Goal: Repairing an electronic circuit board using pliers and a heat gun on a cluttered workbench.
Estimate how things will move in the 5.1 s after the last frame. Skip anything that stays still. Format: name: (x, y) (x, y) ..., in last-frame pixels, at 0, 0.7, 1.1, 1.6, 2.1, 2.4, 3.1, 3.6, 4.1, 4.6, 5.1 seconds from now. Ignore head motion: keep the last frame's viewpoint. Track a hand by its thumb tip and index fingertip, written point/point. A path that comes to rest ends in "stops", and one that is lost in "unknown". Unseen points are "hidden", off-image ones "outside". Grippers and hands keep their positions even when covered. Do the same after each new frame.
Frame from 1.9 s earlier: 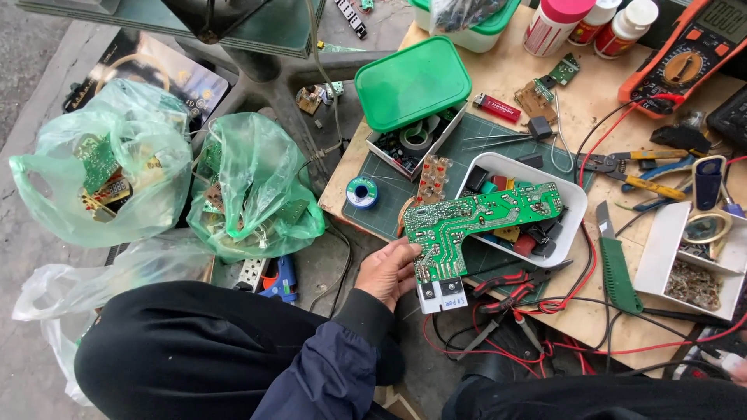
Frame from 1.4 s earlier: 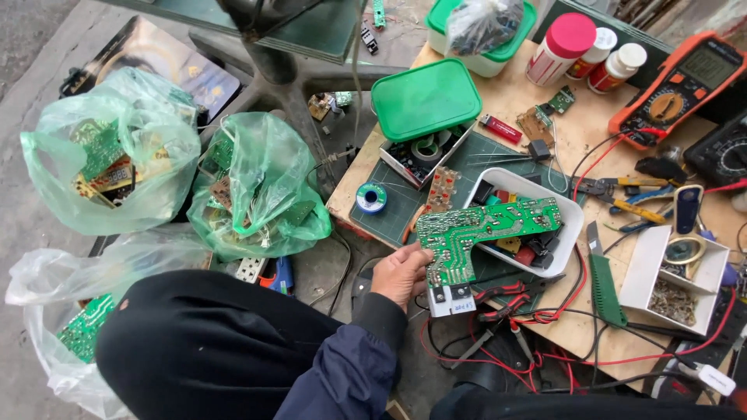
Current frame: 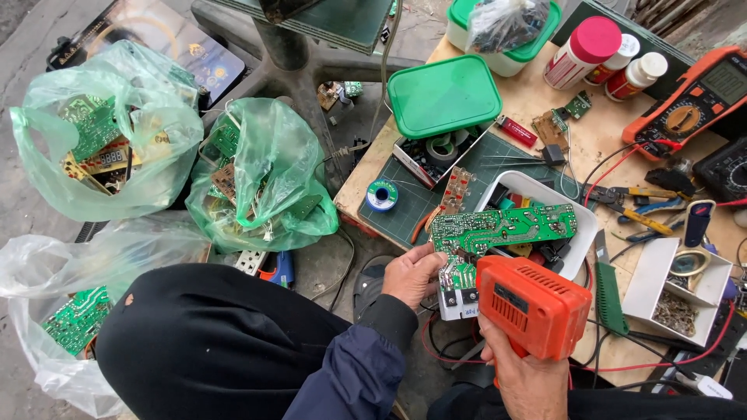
orange soldering gun: (531, 308) (531, 308) (529, 308) (529, 308) (530, 305) (533, 308) (532, 309) (541, 332) stops
right hand: (482, 322)/(494, 317) (483, 322)/(493, 319) (483, 323)/(493, 321) (484, 321)/(490, 326) (483, 320)/(493, 312) (488, 316)/(485, 325) (485, 319)/(488, 320) (494, 340)/(494, 349) (494, 343)/(495, 352) (494, 344)/(493, 359) (494, 345)/(497, 349)

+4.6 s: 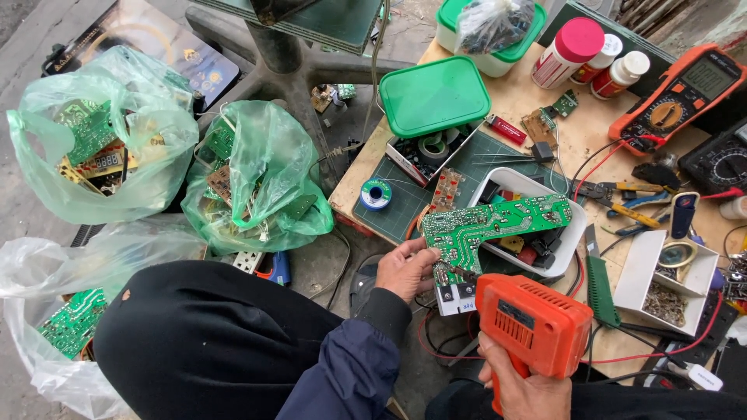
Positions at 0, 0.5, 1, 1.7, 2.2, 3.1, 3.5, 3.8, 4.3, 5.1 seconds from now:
orange soldering gun: (531, 325) (531, 327) (531, 329) (530, 327) (530, 327) (529, 327) (530, 326) (530, 326) (530, 325) (523, 297)
right hand: (487, 335)/(486, 350) (486, 336)/(489, 340) (487, 338)/(489, 346) (485, 338)/(487, 343) (486, 337)/(492, 334) (485, 339)/(494, 327) (485, 337)/(491, 332) (484, 336)/(490, 334) (484, 335)/(487, 336) (479, 309)/(481, 309)

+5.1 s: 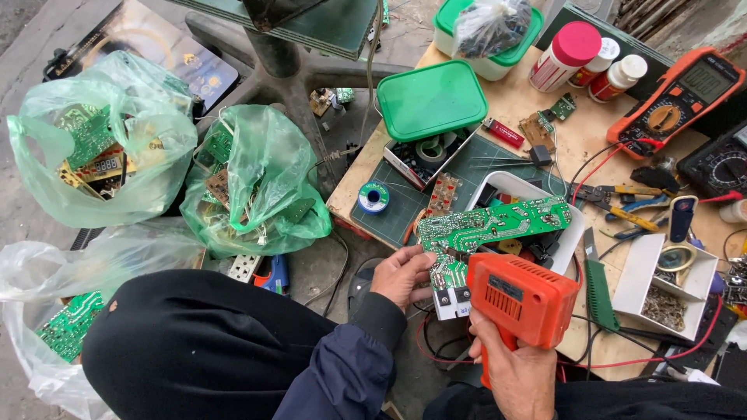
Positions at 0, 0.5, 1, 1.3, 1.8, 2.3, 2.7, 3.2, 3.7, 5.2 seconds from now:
L-shaped green circuit board: (481, 230) (482, 230) (482, 229) (482, 228) (483, 228) (482, 228) (482, 228) (475, 232) (475, 232) (461, 171)
orange soldering gun: (521, 301) (518, 301) (520, 302) (522, 301) (534, 309) (517, 302) (518, 301) (603, 310) outside outside
small brown-and-green circuit board: (442, 195) (442, 195) (442, 195) (442, 195) (442, 195) (442, 195) (442, 195) (442, 195) (442, 195) (363, 172)
left hand: (433, 255)/(426, 247) (433, 256)/(429, 250) (433, 256)/(428, 248) (433, 254)/(426, 248) (434, 255)/(428, 249) (433, 255)/(427, 247) (432, 255)/(426, 247) (435, 258)/(433, 251) (441, 257)/(432, 252) (420, 221)/(412, 218)
right hand: (476, 313)/(478, 313) (474, 315)/(473, 324) (474, 313)/(473, 322) (477, 310)/(477, 316) (487, 313)/(486, 310) (474, 313)/(476, 317) (473, 312)/(473, 319) (552, 310)/(539, 313) outside (745, 396)/(734, 409)

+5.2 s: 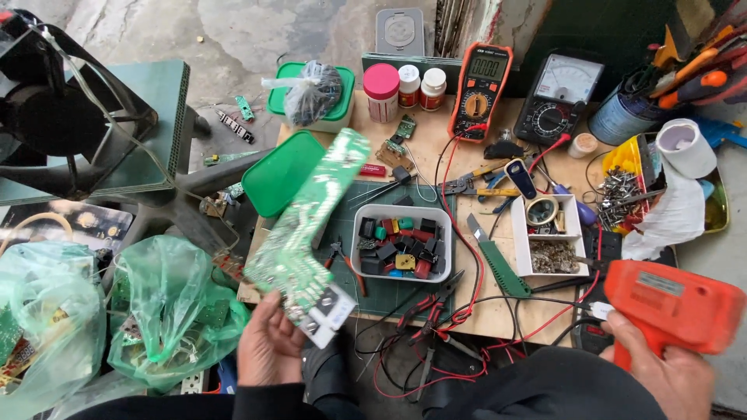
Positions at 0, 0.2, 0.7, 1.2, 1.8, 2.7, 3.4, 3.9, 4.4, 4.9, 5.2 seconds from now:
L-shaped green circuit board: (299, 233) (352, 231) (416, 219) (417, 221) (415, 221) (410, 218) stops
orange soldering gun: (668, 310) (696, 321) (718, 320) (612, 258) (491, 311) (457, 307) stops
small brown-and-green circuit board: (230, 266) (284, 248) (312, 259) stops
left hand: (274, 293)/(275, 290) (325, 273)/(322, 274) (386, 255)/(378, 250) (390, 256)/(387, 250) (379, 252)/(381, 246) stops
right hand: (612, 317)/(616, 332) (636, 316)/(625, 328) (732, 266)/(696, 272) (556, 241)/(554, 239) (449, 320)/(450, 332) (421, 319)/(426, 322) (415, 317)/(429, 300) (415, 317)/(425, 305) (417, 312)/(421, 314) (416, 314)/(422, 313) (414, 318)/(425, 306)

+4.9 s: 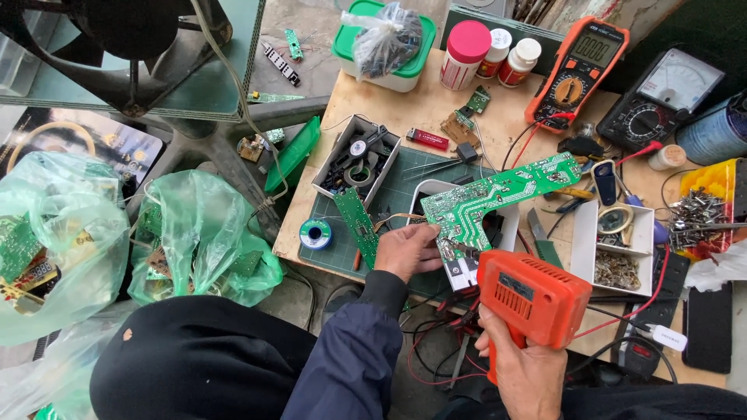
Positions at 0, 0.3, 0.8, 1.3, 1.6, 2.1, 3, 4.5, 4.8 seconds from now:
orange soldering gun: (531, 301) (533, 304) (564, 313) (559, 308) (557, 306) (582, 315) (522, 262) stops
right hand: (487, 308)/(489, 307) (485, 312)/(495, 301) (512, 308)/(515, 301) (508, 304)/(509, 301) (506, 302)/(504, 310) (528, 311)/(525, 312) (482, 276)/(481, 279) (476, 282)/(479, 272) (479, 280)/(479, 282)

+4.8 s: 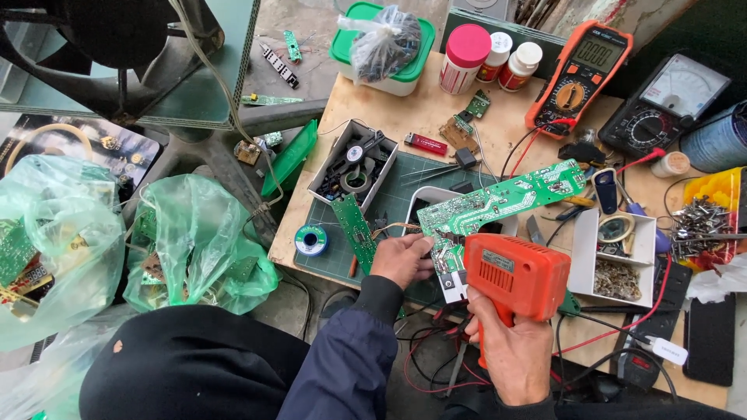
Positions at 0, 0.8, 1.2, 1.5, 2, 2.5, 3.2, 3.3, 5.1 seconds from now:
L-shaped green circuit board: (483, 209) (483, 210) (476, 214) (479, 211) (477, 209) (475, 210) (460, 204) (448, 185) (467, 213)
orange soldering gun: (515, 278) (546, 281) (649, 301) (713, 312) (621, 279) (624, 275) (634, 270) stops
left hand: (432, 239)/(427, 237) (431, 240)/(427, 237) (436, 242)/(440, 242) (434, 240)/(431, 238) (435, 241)/(422, 237) (435, 240)/(425, 235) (416, 224)/(417, 230) (401, 211)/(416, 208) (420, 250)/(415, 245)
right hand: (474, 291)/(474, 293) (493, 287)/(490, 296) (619, 293)/(590, 299) (700, 300)/(666, 289) (619, 274)/(584, 277) (621, 273)/(585, 277) (635, 309)/(618, 304) (677, 352)/(686, 344) unknown

